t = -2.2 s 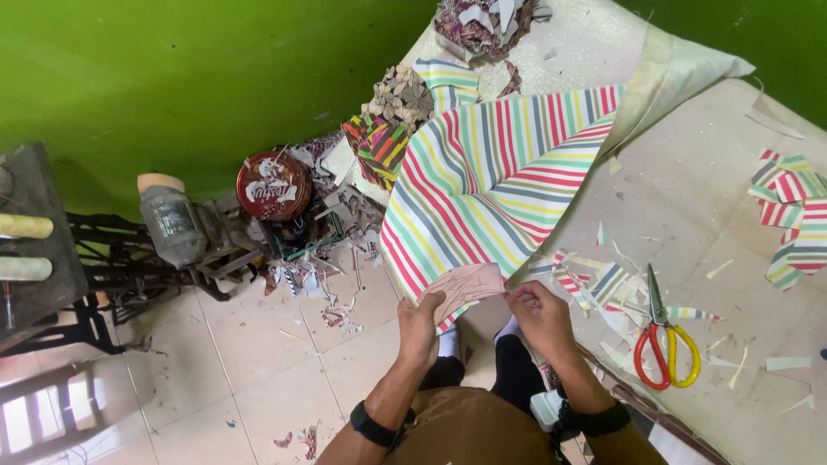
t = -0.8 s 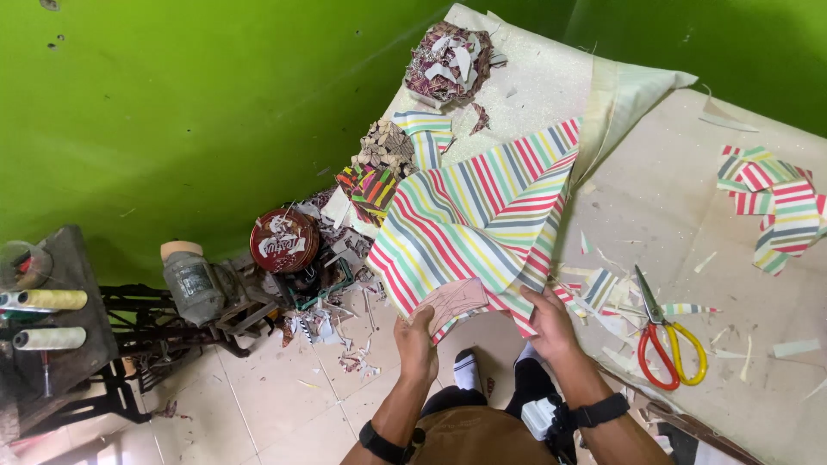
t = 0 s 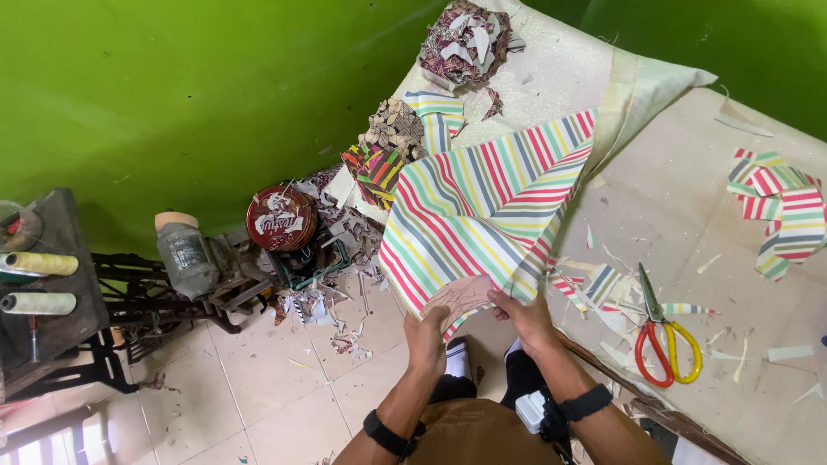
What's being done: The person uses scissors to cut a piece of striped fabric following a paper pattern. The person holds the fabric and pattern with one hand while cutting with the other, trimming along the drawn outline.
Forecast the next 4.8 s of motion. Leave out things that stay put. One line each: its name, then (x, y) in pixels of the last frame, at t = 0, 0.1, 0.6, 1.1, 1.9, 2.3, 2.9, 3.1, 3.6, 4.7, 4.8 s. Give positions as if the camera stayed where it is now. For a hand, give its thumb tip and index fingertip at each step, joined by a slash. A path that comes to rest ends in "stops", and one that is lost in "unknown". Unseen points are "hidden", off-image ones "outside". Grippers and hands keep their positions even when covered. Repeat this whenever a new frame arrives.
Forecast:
scissors with red and yellow handles: (658, 325) (658, 325) (658, 325) (658, 325) (658, 327) (668, 341) (549, 383) (542, 367) (533, 347) (525, 354) (529, 354)
left hand: (444, 307)/(437, 291) (448, 306)/(441, 292) (452, 307)/(447, 295) (447, 312)/(446, 315) (455, 309)/(455, 302) stops
right hand: (492, 295)/(496, 291) (491, 294)/(495, 291) (503, 299)/(499, 302) (550, 328)/(543, 326) (652, 357)/(679, 345) (667, 372)/(683, 354) (561, 402)/(543, 386) (553, 386)/(536, 372) (543, 365)/(523, 357) (523, 370)/(516, 371) (526, 369)/(519, 370)

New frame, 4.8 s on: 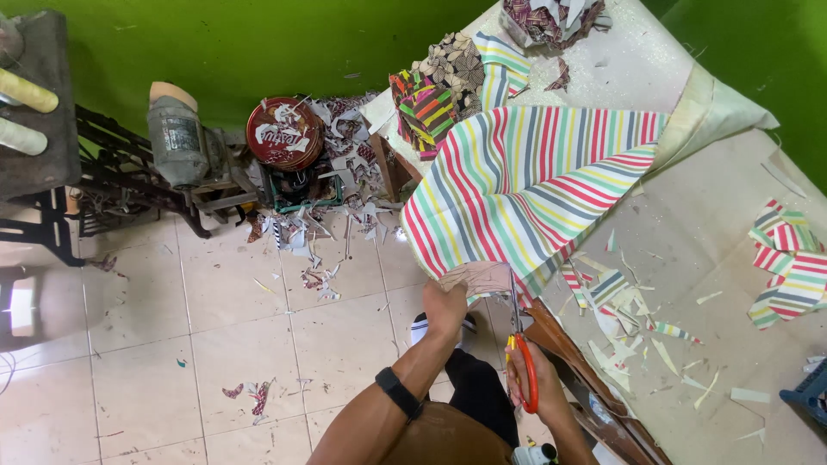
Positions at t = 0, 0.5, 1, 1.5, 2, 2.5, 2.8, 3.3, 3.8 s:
scissors with red and yellow handles: (519, 338) (521, 330) (520, 323) (518, 321) (520, 328) (584, 390) (590, 315) (585, 260) (566, 243)
pinkish paper pattern: (478, 278) (482, 279) (480, 281) (479, 282) (476, 279) (467, 278) (466, 278) (472, 257) (475, 257)
large striped fabric sheet: (521, 191) (525, 190) (524, 189) (526, 189) (518, 187) (508, 188) (510, 187) (522, 172) (531, 172)
left hand: (465, 283)/(462, 268) (468, 286)/(464, 272) (468, 286)/(464, 277) (467, 285)/(464, 273) (463, 284)/(461, 271) (454, 280)/(453, 267) (452, 281)/(453, 265) (457, 257)/(452, 246) (461, 256)/(457, 246)
right hand: (516, 352)/(505, 350) (521, 340)/(505, 341) (519, 331)/(505, 336) (518, 330)/(505, 334) (523, 343)/(511, 340) (604, 388)/(581, 402) (623, 350)/(586, 316) (607, 266)/(584, 275) (591, 243)/(567, 274)

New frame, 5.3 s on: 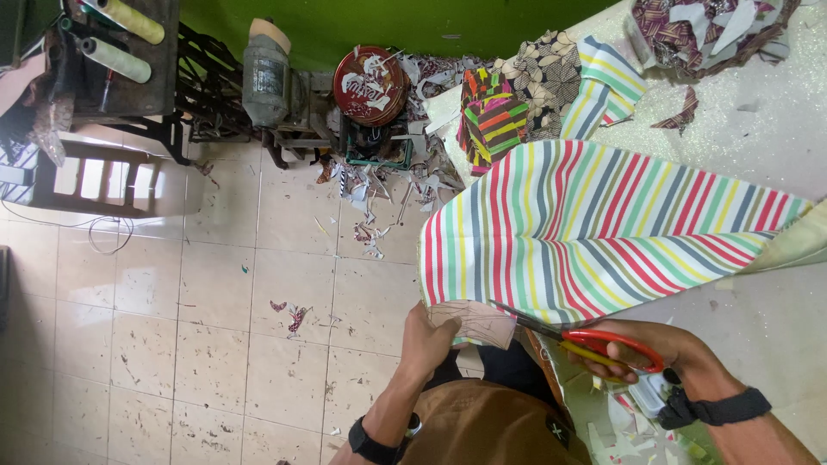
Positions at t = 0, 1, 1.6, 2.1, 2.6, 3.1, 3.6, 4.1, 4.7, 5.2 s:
scissors with red and yellow handles: (569, 338) (562, 337) (555, 335) (544, 328) (540, 327) (535, 323) (532, 321) (527, 316) (522, 315) (508, 311)
pinkish paper pattern: (474, 322) (475, 322) (476, 322) (477, 322) (476, 326) (477, 328) (483, 336) stops
left hand: (458, 318)/(458, 303) (459, 317)/(458, 301) (460, 319)/(459, 301) (460, 319)/(459, 302) (459, 322)/(459, 306) (458, 324)/(460, 309) (463, 333)/(466, 321) stops
right hand: (615, 342)/(578, 366) (606, 345)/(568, 359) (594, 340)/(559, 355) (586, 342)/(550, 354) (569, 344)/(548, 349) (567, 341)/(556, 341) (569, 328)/(543, 333) (555, 329)/(546, 333) (550, 343)/(537, 325) (546, 324)/(531, 331)

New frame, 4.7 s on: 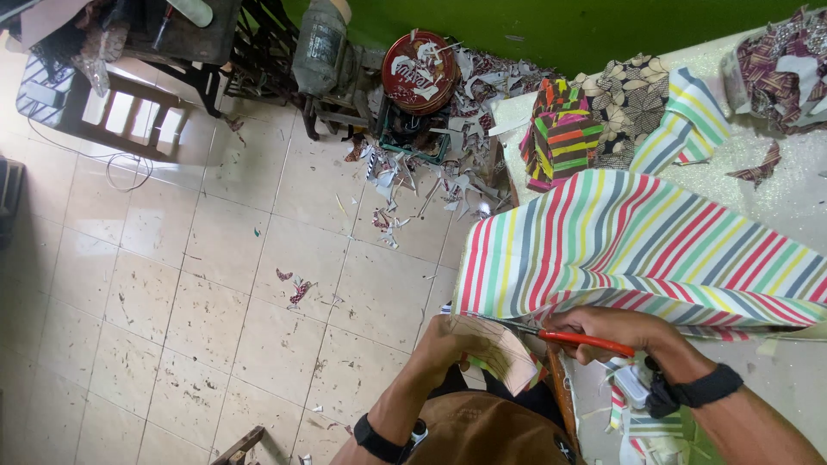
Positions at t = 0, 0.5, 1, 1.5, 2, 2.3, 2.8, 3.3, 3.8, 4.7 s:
scissors with red and yellow handles: (543, 335) (532, 328) (528, 327) (518, 329) (504, 329) (531, 335) (632, 446) outside outside outside
pinkish paper pattern: (499, 351) (498, 350) (497, 352) (502, 359) (503, 366) (501, 364) (515, 420) outside outside outside
large striped fabric sheet: (616, 254) (618, 253) (620, 253) (624, 255) (593, 272) stops
left hand: (482, 341)/(484, 333) (486, 342)/(486, 336) (487, 343)/(487, 334) (490, 349)/(489, 342) (492, 358)/(493, 351) (486, 358)/(488, 349) (498, 407)/(502, 402) outside outside outside
right hand: (571, 368)/(553, 347) (575, 349)/(548, 352) (556, 358)/(546, 339) (545, 367)/(525, 336) (528, 367)/(520, 339) (538, 390)/(530, 348) outside/(632, 451) outside outside outside

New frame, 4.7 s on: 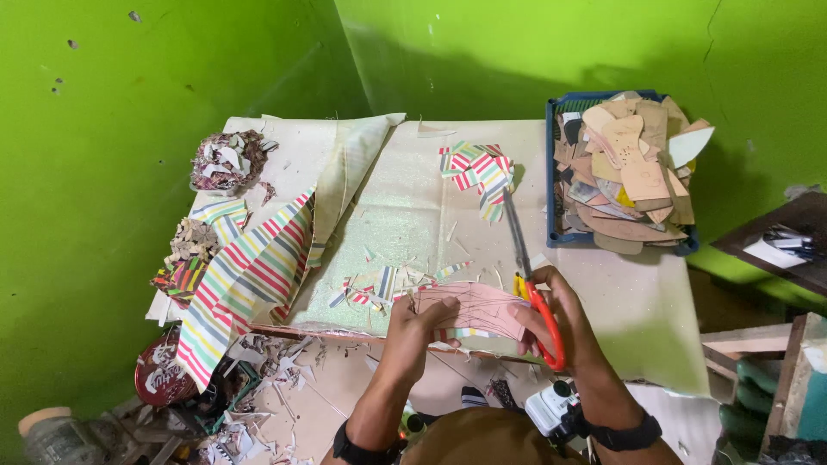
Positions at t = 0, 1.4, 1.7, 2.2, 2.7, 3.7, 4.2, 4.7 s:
scissors with red and yellow handles: (527, 284) (508, 299) (509, 303) (488, 329) (478, 319) (528, 354) (532, 361) (503, 344)
pinkish paper pattern: (473, 309) (460, 319) (460, 327) (459, 380) (471, 382) (448, 342) (428, 326) (447, 339)
left hand: (450, 300)/(457, 298) (426, 313)/(433, 309) (404, 299)/(431, 308) (475, 356)/(482, 341) (483, 356)/(492, 339) (439, 323)/(432, 304) (415, 305)/(408, 289) (433, 322)/(425, 307)
right hand: (509, 308)/(522, 289) (496, 326)/(506, 298) (501, 328)/(510, 303) (492, 357)/(492, 323) (486, 347)/(487, 313) (523, 394)/(525, 348) (529, 397)/(531, 348) (498, 383)/(518, 321)

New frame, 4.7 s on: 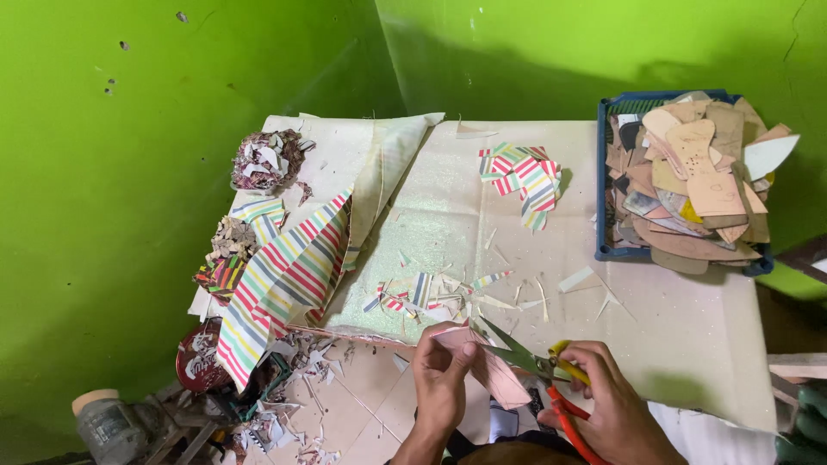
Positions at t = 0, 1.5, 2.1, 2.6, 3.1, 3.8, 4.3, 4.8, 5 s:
scissors with red and yellow handles: (545, 373) (524, 371) (524, 374) (525, 375) (524, 382) (539, 395) (537, 394) (528, 388) (528, 388)
pinkish paper pattern: (486, 366) (487, 366) (484, 365) (485, 371) (489, 372) (499, 378) (499, 381) stops
left hand: (471, 346)/(463, 329) (471, 342)/(460, 328) (469, 343)/(459, 324) (474, 345)/(466, 329) (473, 347)/(464, 329) (485, 346)/(474, 345) (484, 352)/(471, 349) (483, 360)/(475, 337) (484, 360)/(476, 337)
right hand: (539, 415)/(563, 350) (529, 395)/(550, 355) (524, 397)/(542, 357) (509, 428)/(542, 352) (511, 435)/(540, 361) (536, 444)/(527, 382) (529, 450)/(535, 387) (526, 458)/(528, 384) (538, 457)/(527, 382)

